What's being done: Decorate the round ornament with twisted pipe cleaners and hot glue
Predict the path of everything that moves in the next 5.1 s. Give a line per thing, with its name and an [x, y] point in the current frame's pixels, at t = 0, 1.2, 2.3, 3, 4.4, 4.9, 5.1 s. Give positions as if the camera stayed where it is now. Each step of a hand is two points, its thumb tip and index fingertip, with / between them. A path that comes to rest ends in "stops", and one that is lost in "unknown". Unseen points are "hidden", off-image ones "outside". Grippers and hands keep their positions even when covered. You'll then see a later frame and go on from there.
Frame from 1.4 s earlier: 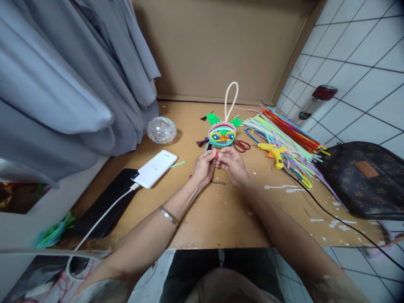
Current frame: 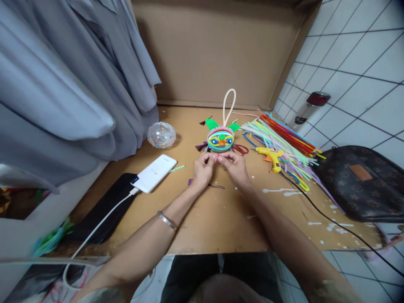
yellow hot glue gun: [271, 157] [271, 157] [271, 157] [271, 157] [248, 146] [245, 147] [245, 148]
left hand: [217, 155]/[217, 161] [219, 153]/[217, 160] [223, 155]/[219, 159] [222, 156]/[217, 157] [217, 152]/[212, 154] stops
right hand: [215, 157]/[219, 159] [221, 153]/[223, 157] [223, 153]/[223, 158] [221, 156]/[219, 161] [246, 154]/[253, 148] [243, 154]/[249, 149] [243, 155]/[249, 150]

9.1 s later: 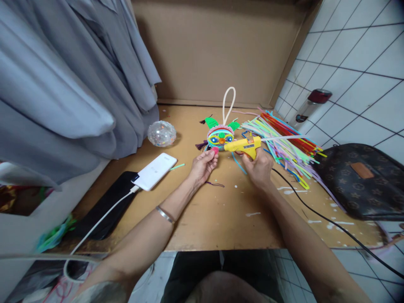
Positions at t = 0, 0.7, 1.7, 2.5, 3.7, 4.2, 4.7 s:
small pink pipe cleaner coil: [215, 150] [214, 149] [213, 150] [199, 129] [206, 134] stops
yellow hot glue gun: [245, 146] [243, 147] [257, 153] [262, 157] stops
left hand: [218, 152]/[214, 153] [217, 152]/[212, 153] [216, 151]/[211, 153] [202, 128]/[198, 132] [208, 135]/[204, 136] stops
right hand: [244, 153]/[248, 150] [243, 154]/[247, 150] [260, 146]/[265, 149] [245, 117]/[248, 107] [230, 129]/[235, 119] [230, 131]/[233, 122] [229, 131]/[232, 123]

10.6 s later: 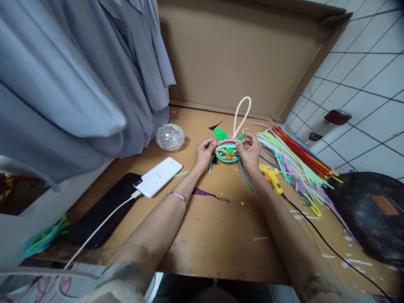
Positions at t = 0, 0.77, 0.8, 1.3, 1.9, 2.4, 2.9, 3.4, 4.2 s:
left hand: [219, 140]/[217, 143] [218, 141]/[217, 143] [218, 141]/[217, 143] [218, 142]/[217, 143] [214, 137]/[216, 140] [212, 137]/[214, 140] [208, 136]/[211, 140] [208, 137]/[210, 141] [205, 137]/[208, 140]
right hand: [237, 144]/[243, 136] [236, 144]/[242, 136] [236, 144]/[242, 136] [236, 144]/[241, 137] [237, 143]/[243, 135] [239, 142]/[244, 135] [243, 140]/[247, 135] [274, 133]/[267, 120] [253, 164]/[221, 155]

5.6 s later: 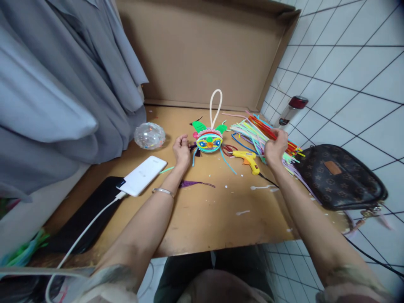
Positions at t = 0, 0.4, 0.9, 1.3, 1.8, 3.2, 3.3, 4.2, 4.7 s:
long pink pipe cleaner: hidden hidden hidden [271, 123] [265, 128] [343, 60] [332, 69] [243, 138] [254, 131]
left hand: [186, 138]/[187, 136] [184, 137]/[186, 136] [184, 138]/[186, 136] [184, 138]/[186, 136] [184, 138]/[186, 136] [183, 137]/[185, 137] [183, 137]/[185, 137] [182, 138]/[185, 136] [213, 149]/[215, 148]
right hand: [269, 143]/[268, 131] [292, 139]/[288, 135] [277, 149]/[280, 147] [284, 144]/[280, 140] [273, 147]/[272, 149] [316, 117]/[306, 111] unknown

